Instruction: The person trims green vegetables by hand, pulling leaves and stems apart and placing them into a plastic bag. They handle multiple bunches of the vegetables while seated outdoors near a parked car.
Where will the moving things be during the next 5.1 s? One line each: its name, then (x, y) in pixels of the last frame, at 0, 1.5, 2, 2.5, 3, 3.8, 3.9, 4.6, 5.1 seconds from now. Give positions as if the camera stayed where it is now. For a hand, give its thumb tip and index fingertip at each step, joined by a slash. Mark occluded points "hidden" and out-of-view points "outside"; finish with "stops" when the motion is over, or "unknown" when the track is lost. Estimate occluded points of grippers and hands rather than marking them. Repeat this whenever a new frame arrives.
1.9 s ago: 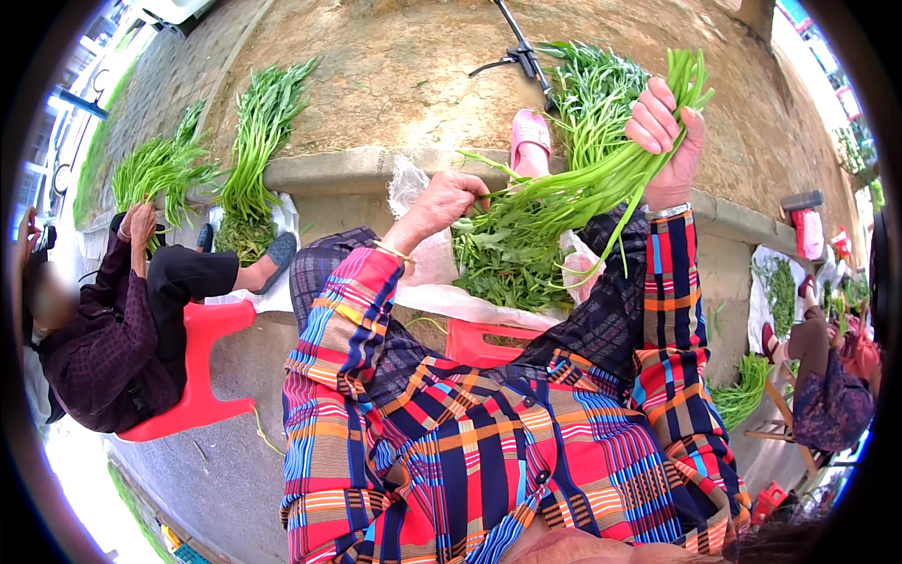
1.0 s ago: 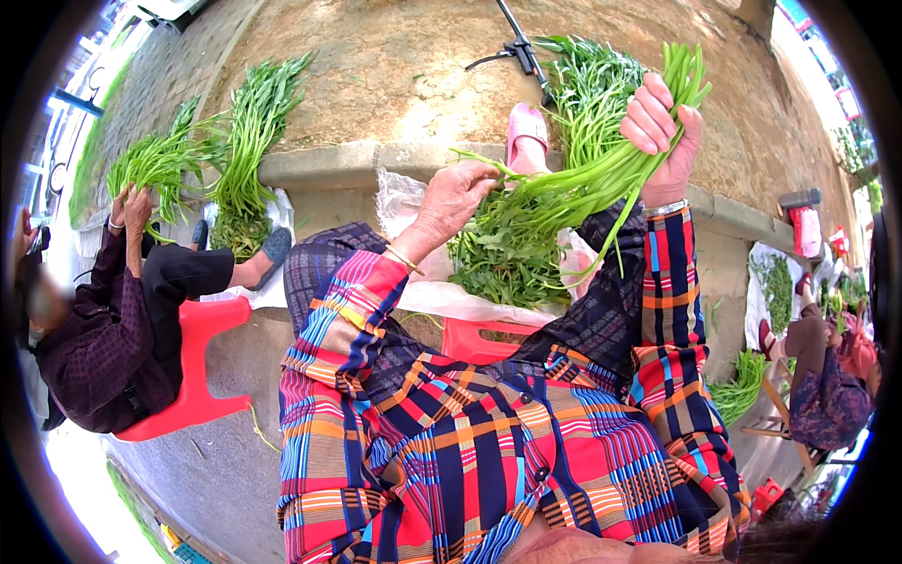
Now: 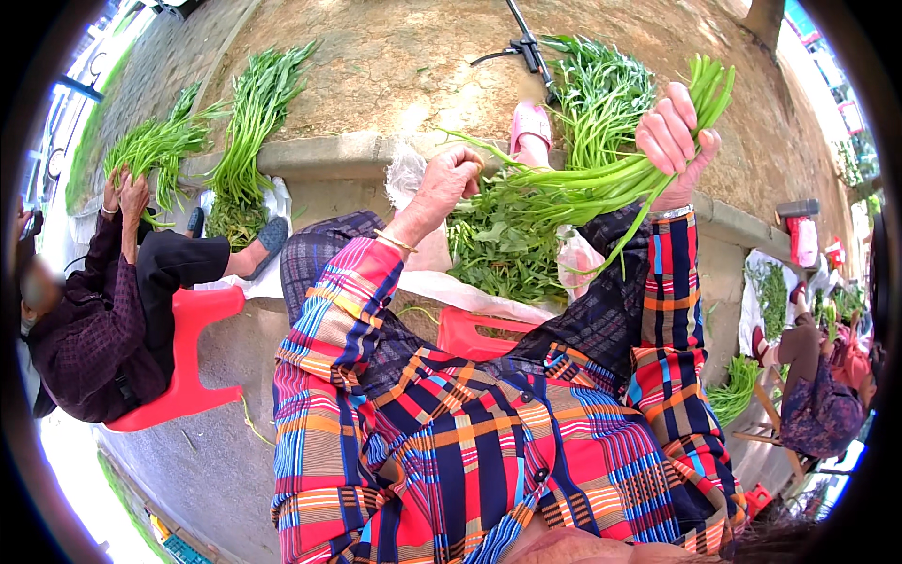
bunch of green vegetable stems: (615, 183) (600, 193) (606, 201) (606, 199) (607, 198) (607, 199) (605, 197) (601, 190) (594, 161)
left hand: (476, 169)/(482, 170) (484, 162)/(487, 163) (471, 199)/(486, 196) (512, 198)/(514, 172) (500, 171)/(504, 171) (500, 189)/(509, 178) (502, 189)/(509, 179) (483, 175)/(488, 172) (468, 210)/(478, 201)
right hand: (707, 131)/(693, 124) (685, 153)/(671, 140) (696, 167)/(679, 149) (691, 165)/(672, 146) (697, 163)/(677, 147) (695, 161)/(675, 144) (697, 161)/(677, 144) (697, 149)/(676, 135) (669, 94)/(660, 96)

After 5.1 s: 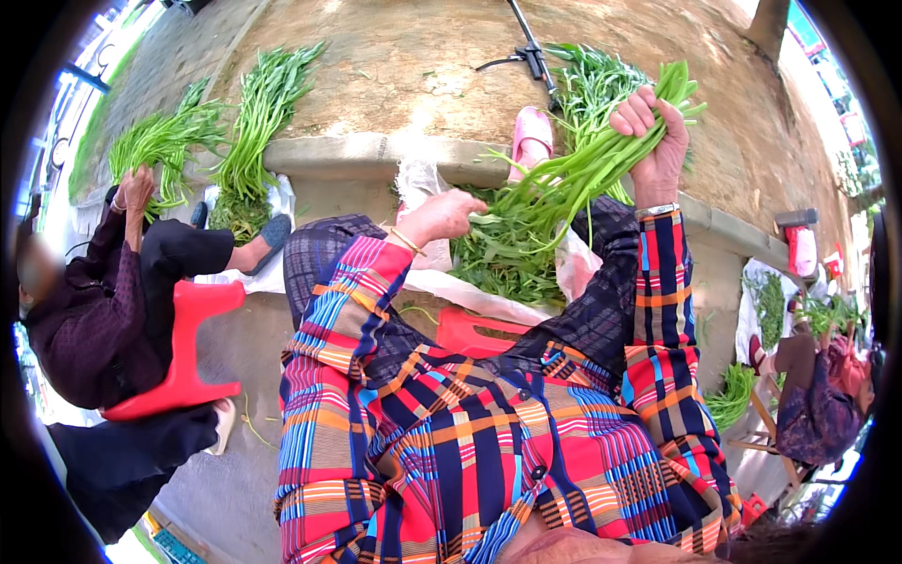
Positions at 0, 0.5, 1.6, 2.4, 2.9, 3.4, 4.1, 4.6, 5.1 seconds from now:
bunch of green vegetable stems: (592, 166) (563, 153) (542, 160) (548, 169) (550, 167) (558, 158) (551, 158) (555, 163) (584, 154)
left hand: (470, 212)/(479, 204) (555, 174)/(538, 112) (548, 223)/(550, 199) (559, 225)/(560, 204) (555, 224)/(554, 217) (534, 118)/(520, 83) (560, 109)/(557, 82) (575, 102)/(577, 93) (518, 168)/(525, 177)
right hand: (665, 102)/(657, 104) (585, 92)/(583, 104) (547, 112)/(533, 106) (546, 116)/(535, 115) (551, 115)/(544, 121) (549, 121)/(548, 118) (538, 136)/(541, 110) (546, 130)/(534, 128) (624, 92)/(620, 104)

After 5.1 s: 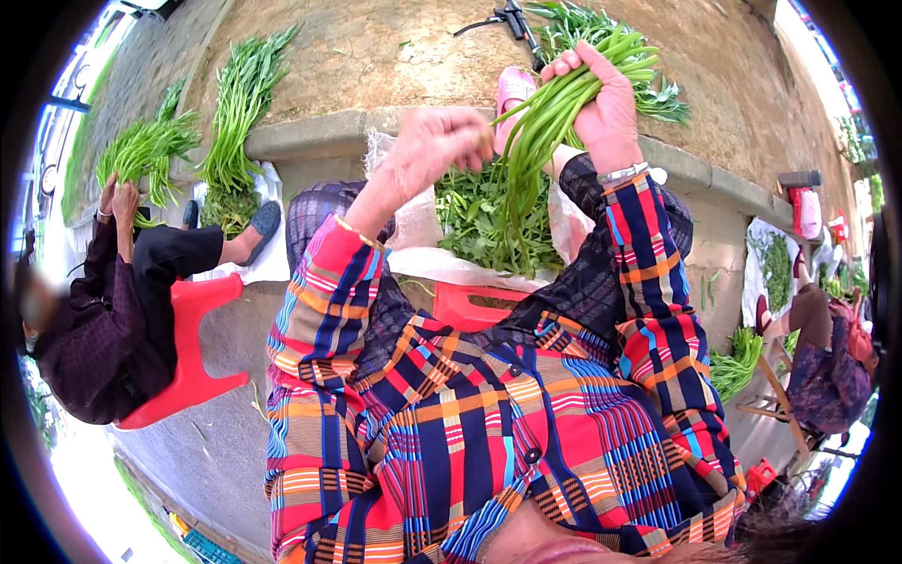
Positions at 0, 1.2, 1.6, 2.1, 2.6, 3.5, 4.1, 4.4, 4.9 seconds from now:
bunch of green vegetable stems: (552, 113) (581, 105) stops
left hand: (485, 136)/(494, 145) (482, 195)/(498, 187) (478, 193)/(494, 192) (484, 192)/(492, 192) (477, 201)/(492, 200) (495, 194)/(501, 198) (483, 204)/(480, 212) (478, 219)/(480, 213) (499, 188)/(494, 182)
right hand: (586, 45)/(584, 57) (641, 38)/(639, 48) (634, 36)/(632, 45) (639, 37)/(636, 44) (640, 37)/(636, 41) (639, 38)/(635, 44) (632, 39)/(626, 50) (650, 41)/(643, 52) (638, 41)/(632, 51)

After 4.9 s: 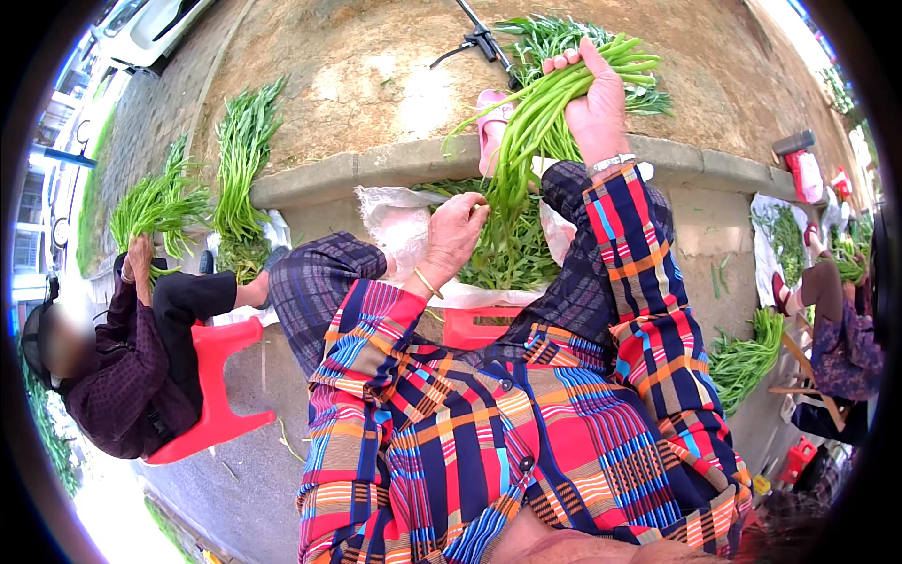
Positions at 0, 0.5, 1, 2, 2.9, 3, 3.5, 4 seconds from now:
bunch of green vegetable stems: (543, 110) (534, 104) (533, 107) (537, 113) (525, 118) stops
left hand: (486, 210)/(481, 205) (457, 220)/(459, 215) (499, 204)/(498, 195) (450, 199)/(460, 189) (462, 193)/(453, 192) (465, 196)/(454, 197) (481, 203)/(480, 193) (484, 198)/(486, 182)
right hand: (587, 40)/(583, 51) (580, 39)/(577, 51) (568, 45)/(566, 56) (568, 53)/(566, 64) (551, 57)/(547, 70) stops

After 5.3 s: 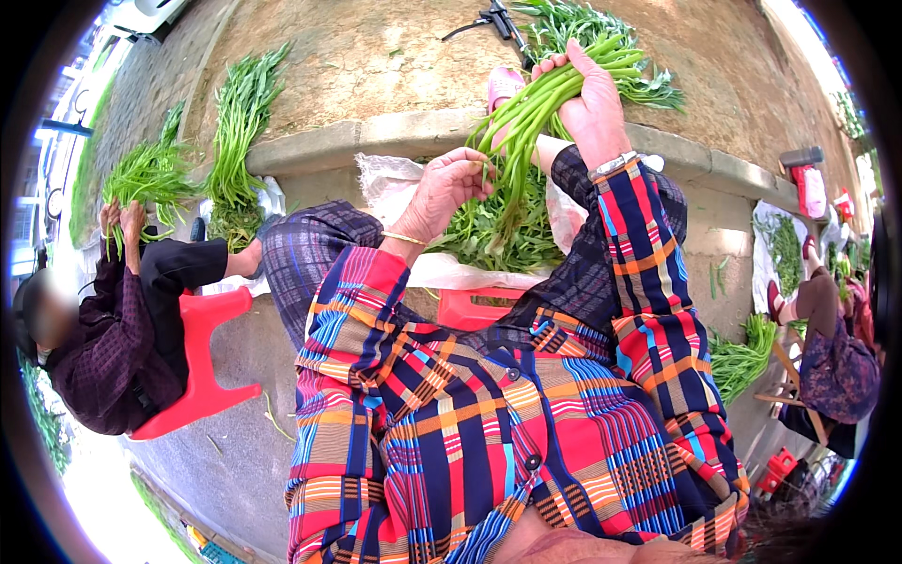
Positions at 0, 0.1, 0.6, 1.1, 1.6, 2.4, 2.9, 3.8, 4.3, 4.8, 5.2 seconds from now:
left hand: (476, 162)/(488, 162) (477, 161)/(492, 163) (488, 171)/(498, 174) (480, 171)/(487, 176) (490, 173)/(499, 163) (485, 172)/(490, 175) (477, 176)/(484, 173) (466, 175)/(479, 175) (459, 184)/(465, 182) (450, 168)/(451, 174) (416, 163)/(417, 169)
right hand: (575, 39)/(567, 56) (574, 41)/(566, 56) (569, 42)/(564, 55) (574, 42)/(566, 59) (574, 41)/(567, 56) (573, 43)/(567, 58) (571, 43)/(566, 57) (576, 41)/(570, 54) (591, 38)/(583, 49) (591, 37)/(580, 49) (614, 35)/(604, 47)

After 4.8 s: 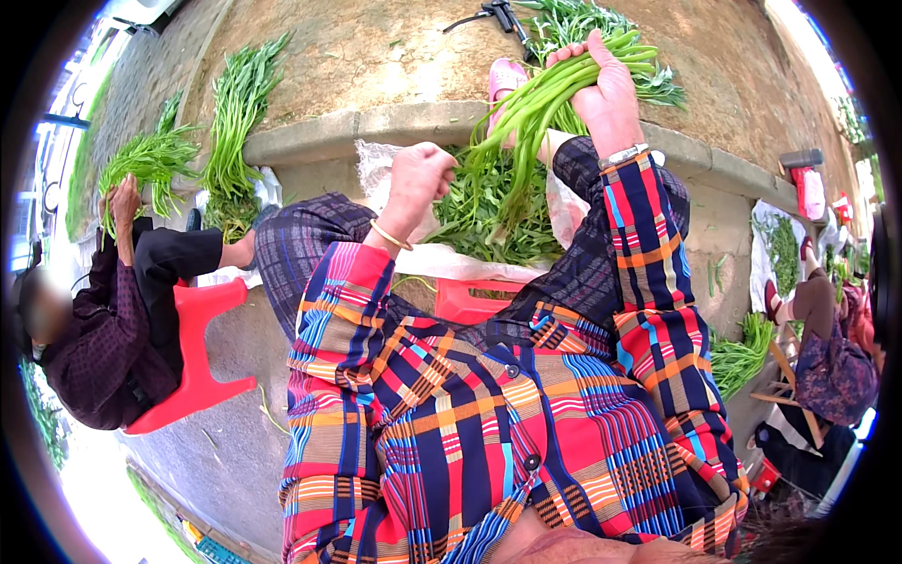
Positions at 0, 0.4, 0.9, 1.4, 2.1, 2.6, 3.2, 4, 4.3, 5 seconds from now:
bunch of green vegetable stems: (551, 92) (565, 90) (576, 91) (561, 88) (535, 84) stops
left hand: (450, 159)/(452, 165) (416, 153)/(417, 160) (447, 166)/(450, 138) (503, 198)/(518, 192) (538, 202)/(517, 153) (534, 212)/(504, 158) (542, 171)/(523, 151) (550, 191)/(555, 193) (544, 193)/(554, 194) (549, 186)/(522, 161)
right hand: (597, 31)/(585, 42) (620, 29)/(610, 41) (631, 27)/(619, 42) (617, 32)/(602, 43) (590, 28)/(578, 40) (585, 30)/(572, 41) unknown

